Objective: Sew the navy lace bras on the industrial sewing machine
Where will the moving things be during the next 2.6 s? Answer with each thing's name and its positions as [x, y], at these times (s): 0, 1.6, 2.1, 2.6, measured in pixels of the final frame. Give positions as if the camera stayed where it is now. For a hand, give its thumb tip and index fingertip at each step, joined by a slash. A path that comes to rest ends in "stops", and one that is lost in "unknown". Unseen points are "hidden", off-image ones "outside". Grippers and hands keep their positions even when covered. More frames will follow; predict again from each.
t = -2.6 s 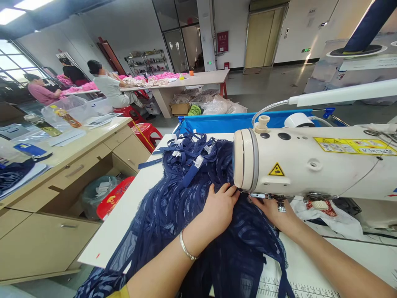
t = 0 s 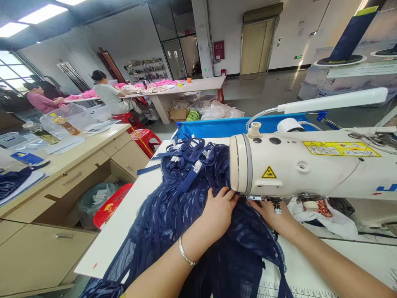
navy lace bra: [246, 233] hidden [237, 223] [223, 229]

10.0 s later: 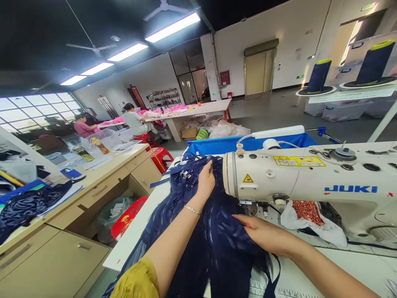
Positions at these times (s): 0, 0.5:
left hand: [213, 169]/[214, 160] [217, 177]/[210, 163]

